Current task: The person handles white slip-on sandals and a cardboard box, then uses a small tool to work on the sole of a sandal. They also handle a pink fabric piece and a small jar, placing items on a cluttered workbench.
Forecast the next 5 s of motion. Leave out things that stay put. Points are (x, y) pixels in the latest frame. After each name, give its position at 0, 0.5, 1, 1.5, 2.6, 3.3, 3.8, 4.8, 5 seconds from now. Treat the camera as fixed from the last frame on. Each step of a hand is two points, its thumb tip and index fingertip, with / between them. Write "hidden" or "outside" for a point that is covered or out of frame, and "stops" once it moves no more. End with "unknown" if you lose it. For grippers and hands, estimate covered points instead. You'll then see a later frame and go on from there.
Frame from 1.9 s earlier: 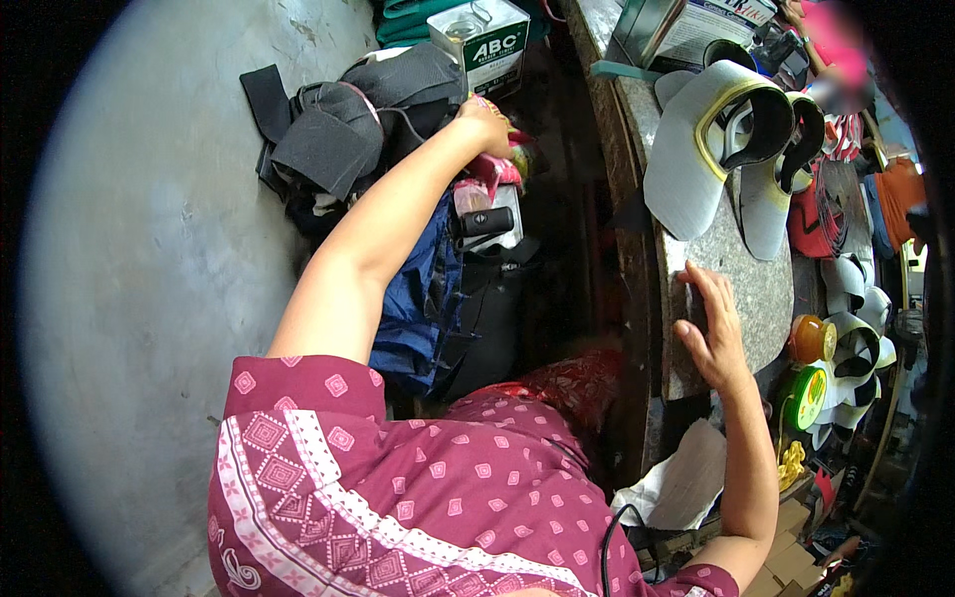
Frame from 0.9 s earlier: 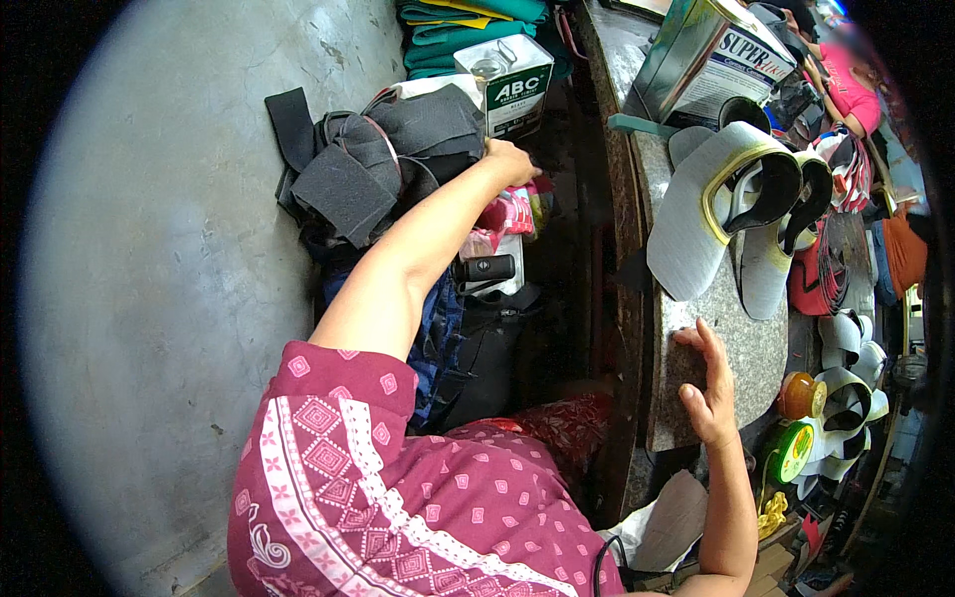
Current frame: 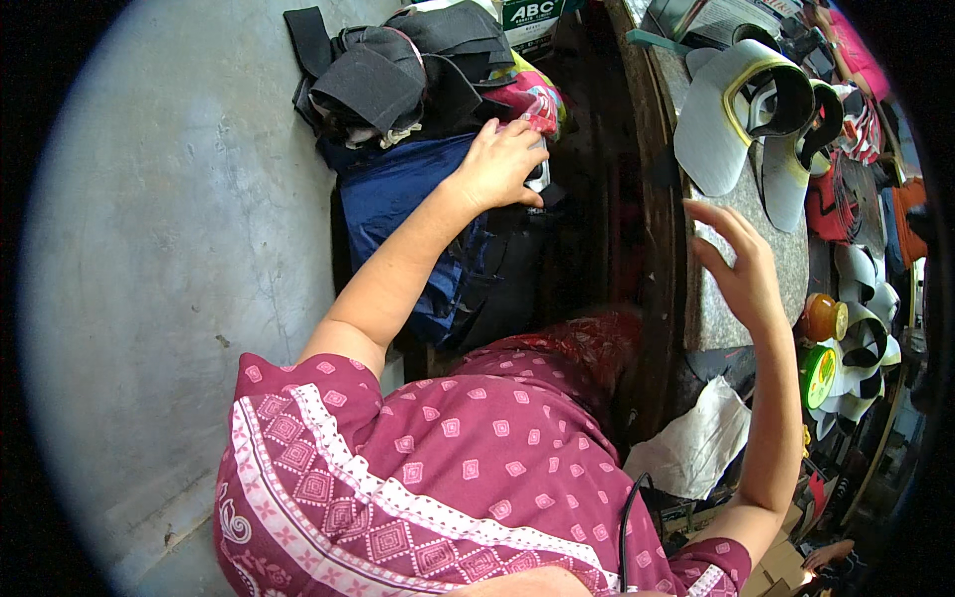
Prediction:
white and green ABC metal can: (534, 172) (524, 180) (517, 185) (509, 183) (581, 127) (800, 281) (793, 279) (784, 353) (784, 360)
navy blue folding umbrella: (406, 224) (379, 236) (390, 264) (424, 265) (419, 250) (451, 258) stops
left hand: (536, 194)/(543, 156) (523, 188)/(519, 147) (495, 235)/(479, 195) (479, 242)/(459, 207) (460, 224)/(445, 198) (497, 148)/(494, 130) (500, 184)/(495, 164) (675, 364)/(730, 281) (728, 336)/(775, 266)
right hand: (698, 243)/(692, 206) (535, 150)/(525, 140) (533, 205)/(526, 149) (521, 214)/(506, 150) (636, 202)/(666, 77) (804, 365)/(862, 273) (807, 333)/(848, 266) (839, 345)/(851, 314) (821, 379)/(846, 337)

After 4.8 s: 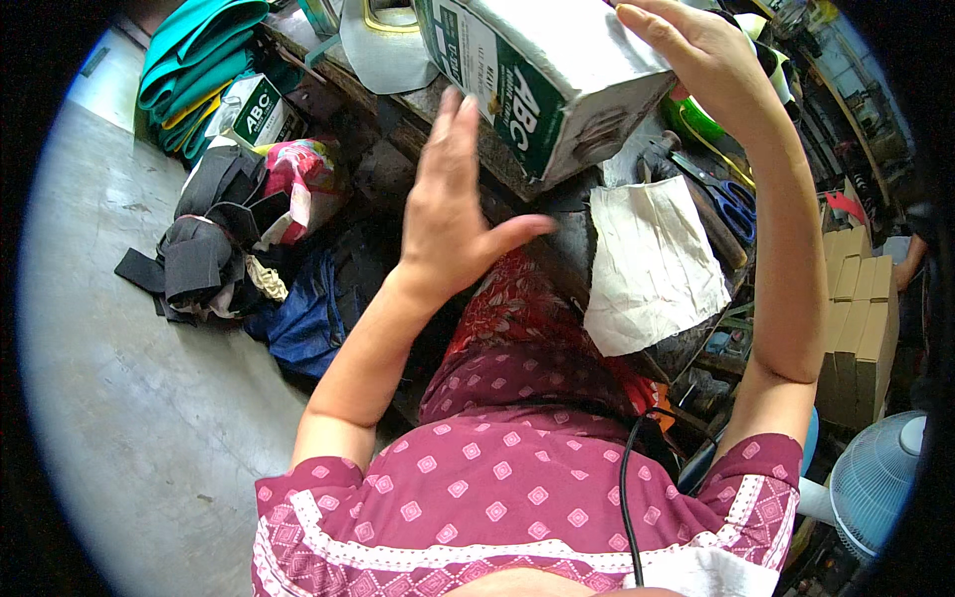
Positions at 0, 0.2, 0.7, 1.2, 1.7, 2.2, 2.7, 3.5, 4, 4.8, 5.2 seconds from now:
white and green ABC metal can: (545, 75) (561, 79) (503, 53) (473, 54) (526, 42) (527, 44) (519, 38) (534, 33) (536, 38) (558, 48) (564, 55)
left hand: (542, 218)/(468, 106) (559, 145)/(487, 51) (549, 150)/(402, 79) (523, 175)/(381, 118) (549, 175)/(454, 80) (540, 174)/(450, 81) (538, 173)/(456, 86) (551, 172)/(475, 69) (567, 163)/(479, 54) (543, 136)/(503, 67) (535, 130)/(495, 67)
right hand: (618, 8)/outside (653, 50)/(642, 5) (574, 146)/(564, 96) (533, 189)/(539, 118) (604, 134)/(593, 101) (573, 160)/(546, 124) (556, 157)/(559, 151) (563, 146)/(549, 138) (577, 154)/(558, 145) (585, 170)/(583, 169) (610, 189)/(586, 131)

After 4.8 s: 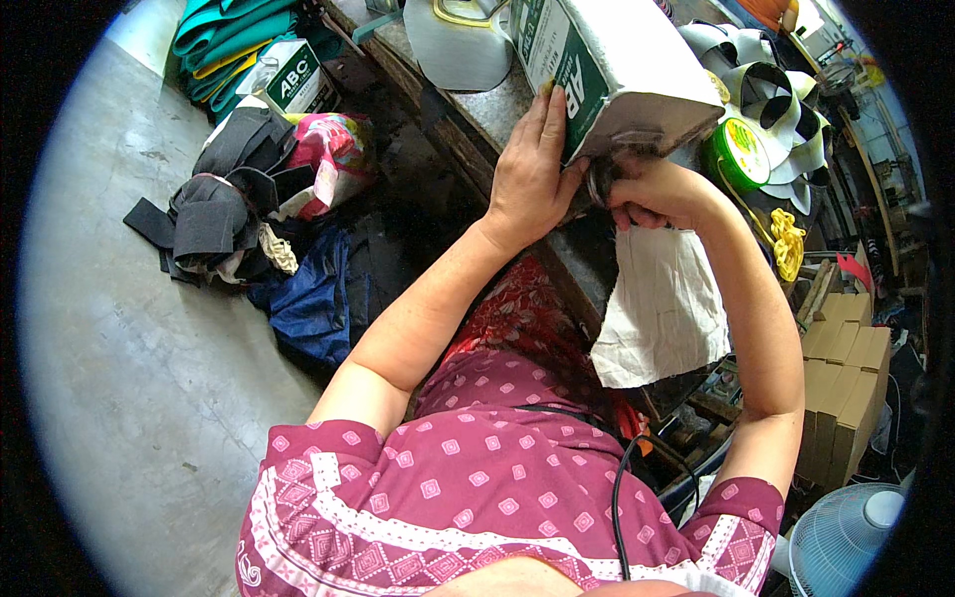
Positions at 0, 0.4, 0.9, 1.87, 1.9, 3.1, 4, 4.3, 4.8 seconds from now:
white and green ABC metal can: (612, 78) (617, 86) (616, 84) (622, 92) (623, 93) (594, 68) (827, 361) (753, 361) hidden
left hand: (579, 161)/(556, 87) (572, 153)/(548, 85) (609, 183)/(538, 68) (600, 180)/(560, 69) (599, 182)/(558, 70) (634, 192)/(589, 85) (627, 199)/(625, 146) (624, 200)/(623, 161) (616, 196)/(615, 171)
right hand: (612, 201)/(610, 199) (633, 225)/(620, 163) (718, 149)/(751, 104) (620, 175)/(707, 105) (620, 177)/(708, 105) (630, 92)/outside (842, 402)/(872, 397) (778, 377)/(799, 364) (697, 342)/(706, 333)

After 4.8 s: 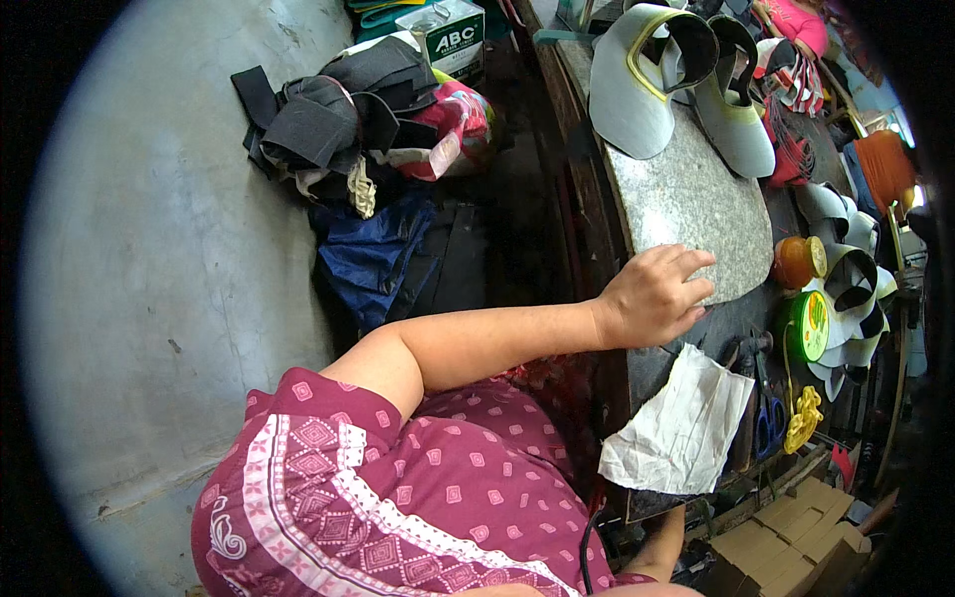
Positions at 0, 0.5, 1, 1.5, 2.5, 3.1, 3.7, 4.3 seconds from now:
left hand: (695, 312)/(706, 291) (692, 310)/(697, 294) (691, 310)/(695, 293) (694, 313)/(701, 294) (684, 302)/(694, 289) (686, 308)/(698, 289) (782, 269)/(790, 230) (785, 275)/(789, 223)
right hand: (679, 462)/(690, 459) (666, 447)/(673, 446) (666, 438)/(670, 438) (767, 497)/(764, 511) (794, 255)/(830, 232) (800, 262)/(814, 255) (799, 281)/(804, 261) (796, 281)/(814, 268)

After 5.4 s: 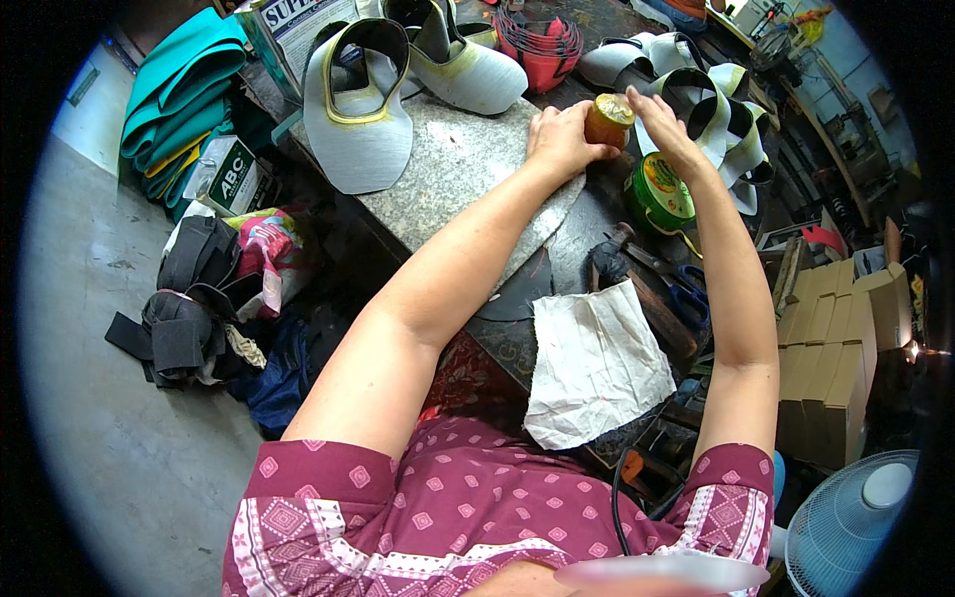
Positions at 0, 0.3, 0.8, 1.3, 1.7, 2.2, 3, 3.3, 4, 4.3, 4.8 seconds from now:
grey shoe upper with yellow glued rim: (358, 110) (358, 110) (358, 110) (358, 110) (358, 110) (358, 110) (358, 110) (358, 110) (391, 141) (387, 145) (401, 151)
grey shoe upper with yellow glued rim: (463, 63) (463, 63) (463, 63) (463, 63) (463, 63) (463, 63) (463, 63) (463, 63) (468, 92) (484, 92) (488, 103)
left hand: (614, 156)/(592, 109) (618, 155)/(588, 106) (611, 164)/(583, 111) (612, 168)/(584, 109) (614, 167)/(592, 110) (622, 155)/(591, 104) (542, 233)/(549, 193) (401, 110)/(324, 69) (412, 149)/(341, 113) (340, 93)/(332, 80) (334, 100)/(335, 90)
right hand: (628, 93)/(619, 93) (634, 142)/(621, 124) (638, 135)/(628, 136) (681, 110)/(639, 146) (621, 113)/(620, 114) (612, 120)/(620, 101) (722, 302)/(710, 207) (602, 211)/(603, 124) (462, 99)/(489, 40) (484, 59)/(509, 15) (455, 196)/(441, 125)

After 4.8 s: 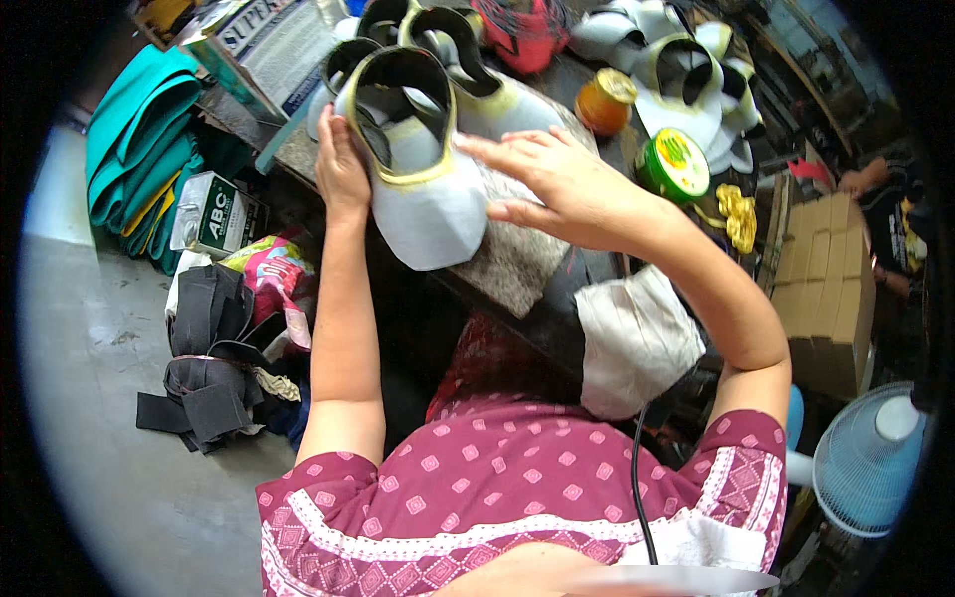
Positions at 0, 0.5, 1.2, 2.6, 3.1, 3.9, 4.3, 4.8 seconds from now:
grey shoe upper with yellow glued rim: (415, 161) (393, 157) (353, 132) (351, 136) (434, 191) stops
left hand: (336, 121)/(330, 108) (307, 122)/(324, 107) (286, 110)/(309, 108) (281, 118)/(295, 111) (408, 243)/(382, 189) (528, 246)/(513, 203) (542, 243)/(530, 204) (547, 245)/(544, 228)
right hand: (496, 212)/(467, 141) (646, 389)/(632, 326) (690, 422)/(698, 381) (754, 434)/(802, 428) (616, 341)/(639, 335) (599, 549)/(613, 535) (580, 543)/(576, 489) (661, 396)/(676, 385)

